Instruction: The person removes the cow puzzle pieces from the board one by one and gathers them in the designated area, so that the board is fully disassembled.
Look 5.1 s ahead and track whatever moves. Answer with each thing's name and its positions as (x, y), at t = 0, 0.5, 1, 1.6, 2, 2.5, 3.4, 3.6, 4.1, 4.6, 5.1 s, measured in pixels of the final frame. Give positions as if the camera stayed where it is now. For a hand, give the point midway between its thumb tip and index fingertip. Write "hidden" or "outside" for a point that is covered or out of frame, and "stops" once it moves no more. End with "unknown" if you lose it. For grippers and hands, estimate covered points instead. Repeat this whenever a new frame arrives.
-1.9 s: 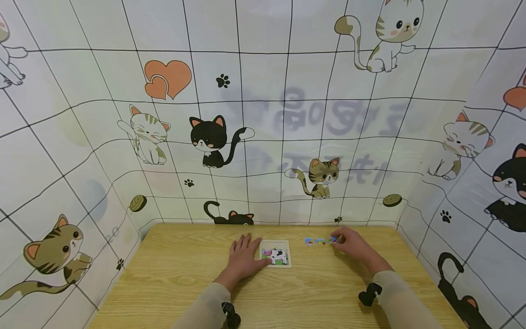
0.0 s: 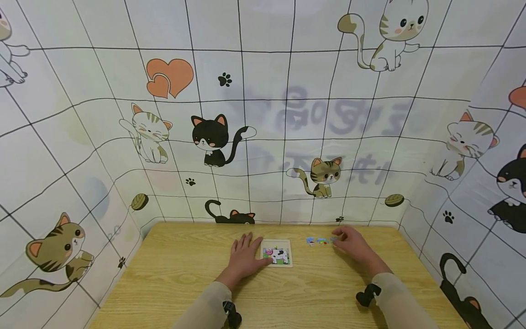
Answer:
right hand: (336, 238) (317, 236) (299, 241) (280, 248) (273, 251) (270, 253) (271, 252) stops

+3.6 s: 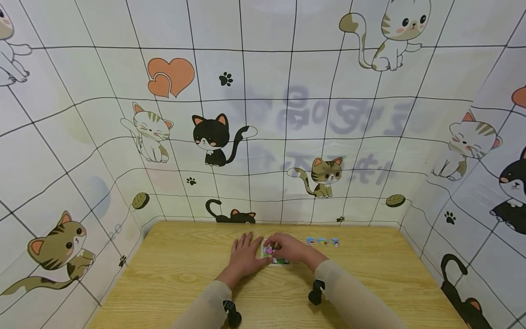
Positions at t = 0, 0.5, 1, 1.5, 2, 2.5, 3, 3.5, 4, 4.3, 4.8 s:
pink cow face puzzle piece: (269, 249) (269, 250) (269, 250) (270, 249) (278, 246) (291, 247) (304, 247) (311, 249) stops
right hand: (271, 250) (271, 251) (271, 252) (271, 248) (279, 246) (293, 246) (307, 247) (314, 248) (318, 249) stops

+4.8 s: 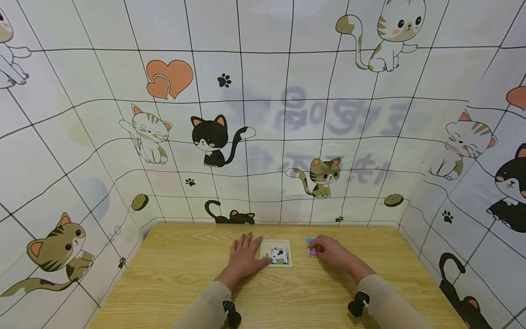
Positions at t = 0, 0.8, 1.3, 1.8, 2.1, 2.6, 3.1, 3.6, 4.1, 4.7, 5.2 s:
right hand: (317, 251) (315, 250) (309, 248) (291, 250) (282, 249) (277, 252) (277, 254) (277, 253) stops

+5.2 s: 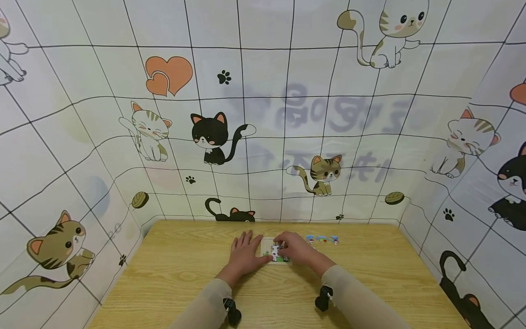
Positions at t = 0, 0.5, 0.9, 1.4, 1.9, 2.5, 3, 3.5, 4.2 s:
white cow body puzzle piece: (275, 249) (276, 248) (277, 247) (284, 247) (290, 247) (302, 246) (311, 247) (319, 247) (324, 250)
right hand: (278, 248) (280, 245) (281, 245) (288, 246) (295, 246) (306, 244) (314, 246) (324, 245) (329, 248)

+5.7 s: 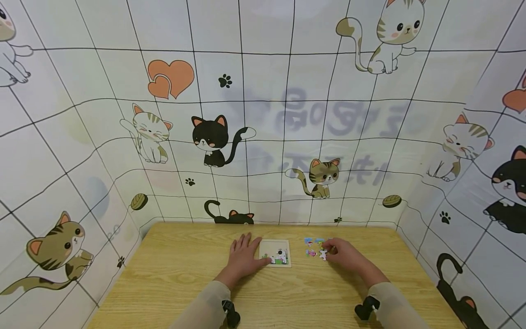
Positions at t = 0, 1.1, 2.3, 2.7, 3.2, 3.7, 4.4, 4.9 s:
right hand: (327, 252) (311, 249) (283, 255) (283, 256) (282, 255) (284, 254) (286, 251) (290, 250)

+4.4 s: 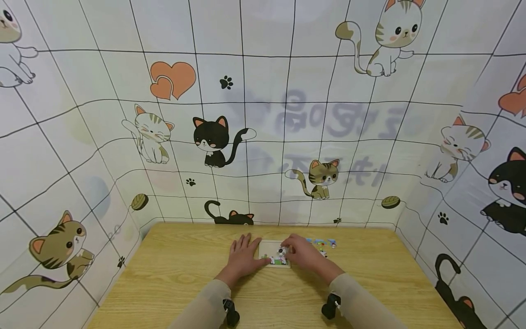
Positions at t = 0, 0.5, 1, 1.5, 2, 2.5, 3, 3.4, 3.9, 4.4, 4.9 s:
black-spotted cow puzzle piece: (282, 250) (286, 249) (295, 248) (304, 248) (315, 248) (325, 250) (333, 251) stops
right hand: (286, 251) (290, 250) (299, 249) (308, 249) (319, 248) (330, 250) (336, 251) stops

